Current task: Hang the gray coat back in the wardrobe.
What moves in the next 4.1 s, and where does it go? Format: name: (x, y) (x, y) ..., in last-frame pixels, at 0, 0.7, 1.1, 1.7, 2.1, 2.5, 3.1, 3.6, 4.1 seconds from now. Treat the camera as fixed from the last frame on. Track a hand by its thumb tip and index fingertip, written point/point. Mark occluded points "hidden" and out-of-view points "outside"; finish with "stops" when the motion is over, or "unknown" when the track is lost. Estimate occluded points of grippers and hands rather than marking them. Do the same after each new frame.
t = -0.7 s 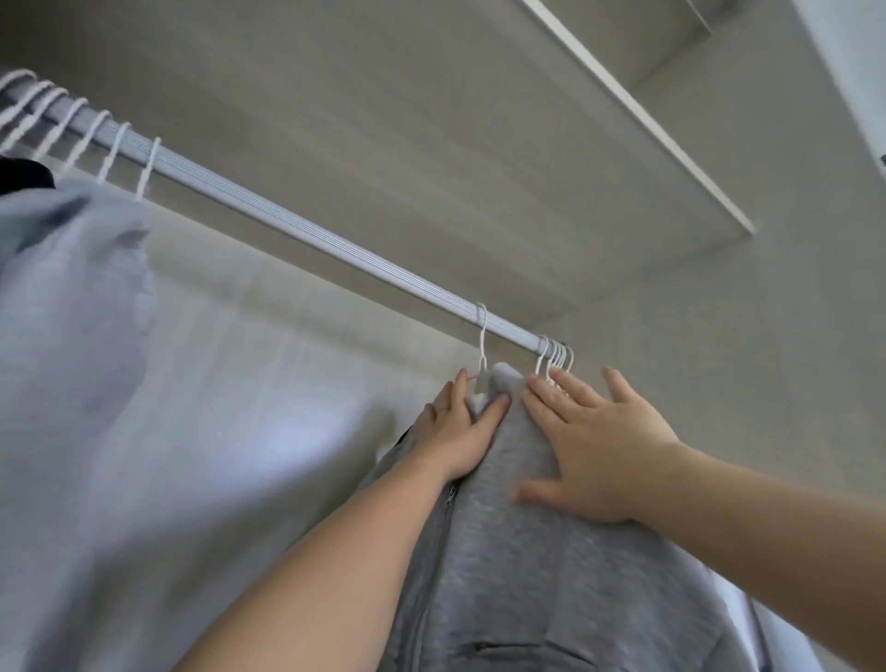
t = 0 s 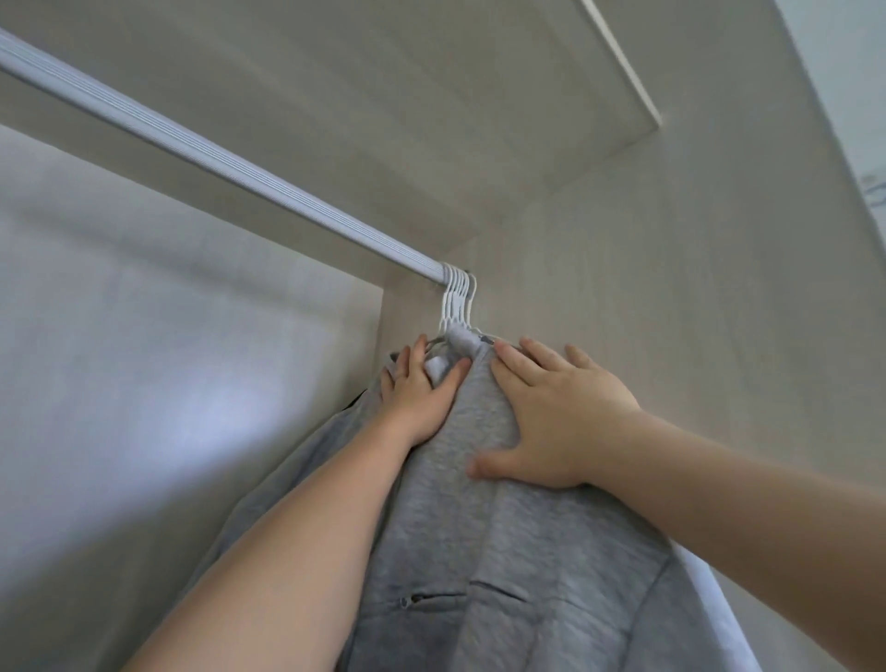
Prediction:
gray zippered coat on a hanger: (498, 554) (402, 455) stops
left hand: (466, 358)/(421, 334) (338, 350)/(338, 316) outside outside outside outside outside outside unknown
right hand: (463, 461)/(491, 345) (411, 326)/(412, 299) (194, 211)/(172, 187) outside outside outside outside outside outside

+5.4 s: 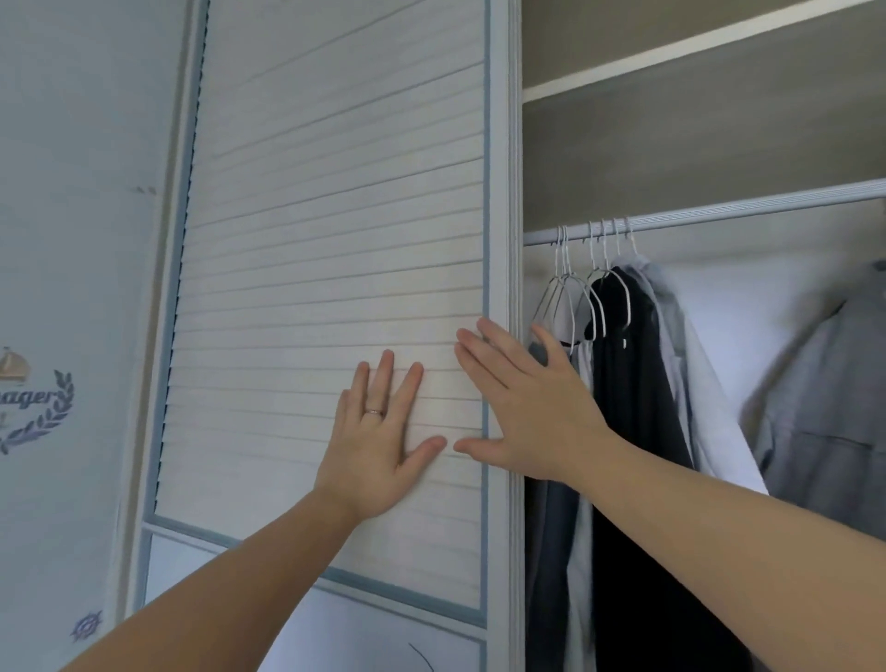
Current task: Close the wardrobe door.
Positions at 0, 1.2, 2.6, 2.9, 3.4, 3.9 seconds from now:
white slatted sliding wardrobe door: (332, 374) (483, 414) (869, 446) outside outside outside
left hand: (439, 434)/(414, 364) (637, 459)/(595, 375) outside outside outside outside
right hand: (457, 437)/(469, 342) (687, 448)/(682, 339) outside outside outside outside

